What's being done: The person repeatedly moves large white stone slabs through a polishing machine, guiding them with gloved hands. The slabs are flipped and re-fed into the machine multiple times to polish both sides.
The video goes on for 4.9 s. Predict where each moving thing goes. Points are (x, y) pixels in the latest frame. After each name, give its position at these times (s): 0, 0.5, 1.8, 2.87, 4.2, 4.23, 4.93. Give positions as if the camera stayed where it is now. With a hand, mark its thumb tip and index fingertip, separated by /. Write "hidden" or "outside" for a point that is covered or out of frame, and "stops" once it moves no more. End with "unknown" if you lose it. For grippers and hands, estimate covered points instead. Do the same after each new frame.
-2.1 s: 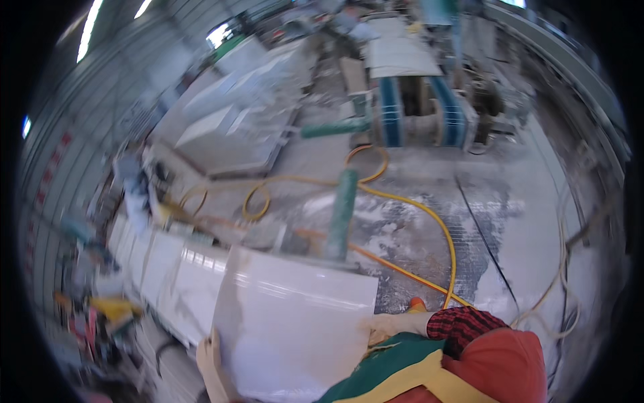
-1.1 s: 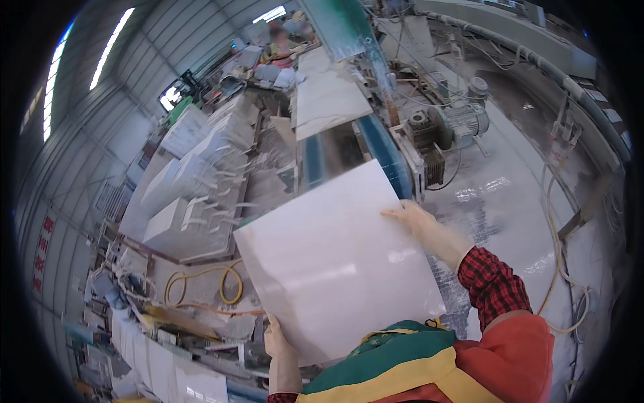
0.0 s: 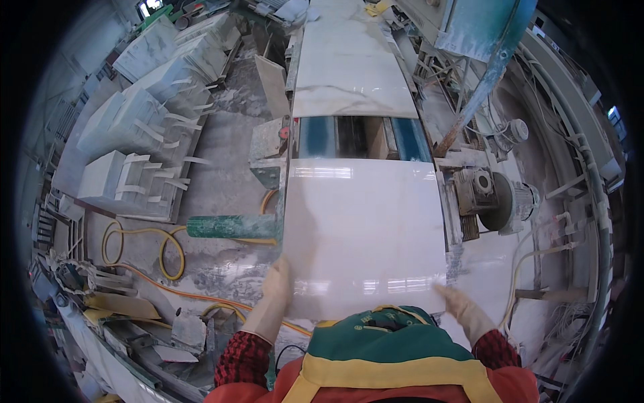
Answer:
white polished stone slab: (364, 234) (372, 185) (366, 160) (344, 194) stops
white stone slab with gray veins: (150, 397) (150, 397) (150, 397) (150, 397) (150, 397) (150, 397) outside
left hand: (286, 254)/(282, 262) (288, 255)/(293, 262) (294, 233)/(306, 251) (248, 394)/(270, 393) outside outside outside
right hand: (435, 284)/(428, 288) (433, 252)/(430, 260) (422, 230)/(406, 247) (381, 262)/(387, 280) outside outside outside

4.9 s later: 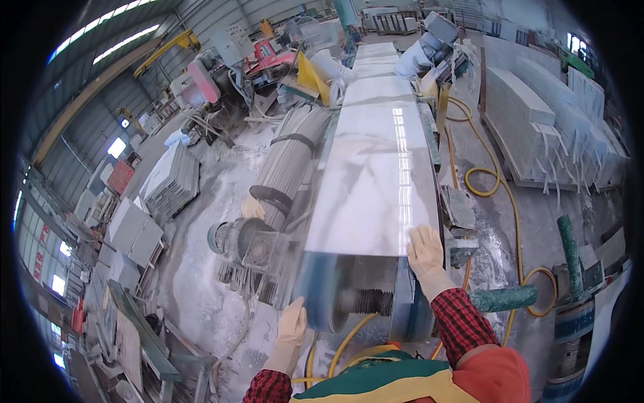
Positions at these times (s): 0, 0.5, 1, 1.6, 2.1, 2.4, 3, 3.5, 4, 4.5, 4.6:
white stone slab with gray veins: (372, 201) (375, 203) (370, 208) (371, 203) (372, 207) (374, 208) (374, 218) (375, 223) stops
left hand: (304, 310)/(301, 299) (333, 263)/(327, 241) (337, 255)/(333, 242) (339, 255)/(333, 241) (335, 258)/(331, 244) (336, 261)/(331, 246) (331, 264)/(331, 252) (330, 265)/(327, 252) (331, 270)/(327, 256) stops
right hand: (410, 244)/(413, 233) (414, 249)/(417, 235) (425, 256)/(427, 242) (422, 239)/(430, 219) (430, 241)/(433, 222) (431, 242)/(434, 223) (430, 243)/(432, 227) (430, 246)/(431, 231) (431, 247)/(430, 234) stops

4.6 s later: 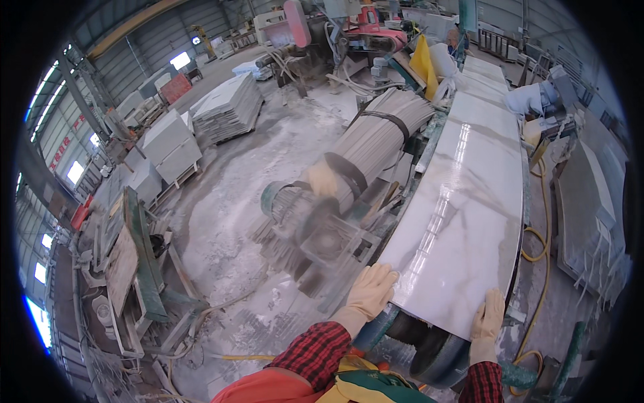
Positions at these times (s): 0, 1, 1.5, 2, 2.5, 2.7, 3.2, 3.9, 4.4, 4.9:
white stone slab with gray veins: (455, 262) (446, 269) (454, 260) (453, 265) (450, 267) (450, 267) (449, 271) (446, 275) (447, 278) (439, 282)
left hand: (391, 291)/(396, 276) (386, 296)/(391, 283) (401, 279)/(409, 263) (400, 279)/(407, 261) (400, 280)/(406, 265) (399, 281)/(406, 266) (399, 284)/(405, 269) (397, 287)/(402, 275) stops
right hand: (485, 306)/(490, 292) (481, 312)/(486, 299) (476, 309)/(481, 304) (477, 314)/(481, 308) (474, 319)/(479, 309) (475, 319)/(479, 313) (474, 322)/(479, 314) (472, 325)/(477, 316) stops

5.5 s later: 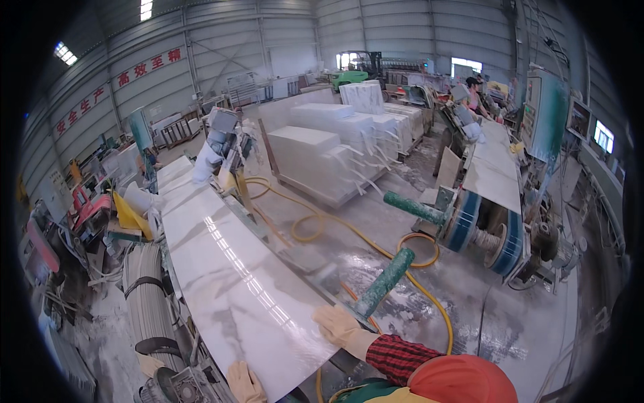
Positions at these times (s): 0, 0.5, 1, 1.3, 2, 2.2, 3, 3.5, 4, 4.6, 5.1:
white stone slab with gray veins: (264, 322) (265, 331) (270, 334) (268, 334) (276, 343) (291, 358) (302, 367) (301, 366) (301, 366) (314, 366) (384, 295)
left hand: (251, 373)/(243, 361) (248, 375)/(238, 363) (253, 385)/(243, 375) outside/(255, 395) (266, 393)/(254, 381) outside/(274, 402) (236, 355)/(225, 342) outside outside (247, 327)/(239, 333) (286, 291)/(279, 302)
right hand: (324, 326)/(316, 318) (347, 352)/(339, 341) (337, 377)/(334, 376) (324, 388)/(316, 381) (325, 367)/(324, 374) (355, 386)/(352, 391) (371, 393)/(369, 402) (364, 398)/outside (360, 399)/outside outside (437, 334)/(430, 333)

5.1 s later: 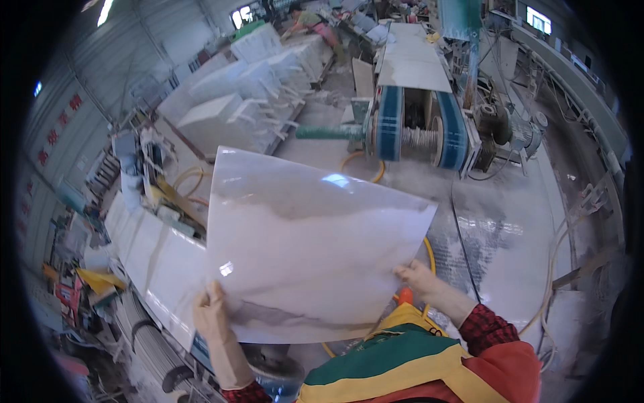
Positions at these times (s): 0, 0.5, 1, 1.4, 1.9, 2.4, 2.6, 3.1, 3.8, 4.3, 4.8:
white stone slab with gray veins: (312, 247) (402, 176) (417, 138) (412, 110) (413, 96) (411, 93) (411, 93) (412, 90) (408, 97) stops
left hand: (214, 283)/(217, 295) (316, 204)/(319, 216) (359, 154)/(357, 168) (365, 144)/(359, 158) (365, 149)/(368, 159) (372, 145)/(380, 156) (373, 146)/(371, 154) (373, 140)/(379, 151) (378, 145)/(386, 158) (239, 249)/(235, 254) (266, 293)/(250, 291)
right hand: (393, 267)/(388, 266) (450, 174)/(449, 172) (467, 178)/(460, 163) (466, 154)/(463, 155) (466, 168)/(463, 175) (452, 162)/(443, 175) (452, 161)/(443, 176) (451, 156)/(443, 169) (456, 155)/(448, 168) (434, 189)/(432, 196) (430, 207)/(425, 224)

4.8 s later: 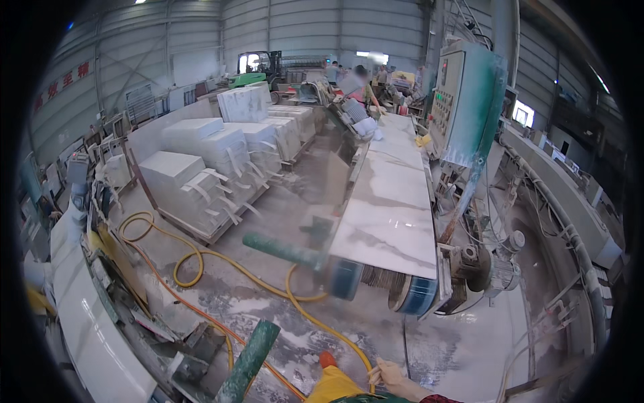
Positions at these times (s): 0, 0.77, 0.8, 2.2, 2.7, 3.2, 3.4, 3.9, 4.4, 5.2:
white stone slab with gray veins: (109, 358) (109, 358) (109, 358) (121, 384) (117, 378) (124, 387) (124, 388) (127, 390) stops
right hand: (378, 357)/(368, 373) outside outside outside/(161, 394) (162, 401)/(156, 392) outside/(156, 395) outside/(158, 397) outside/(158, 397) outside/(161, 400) outside

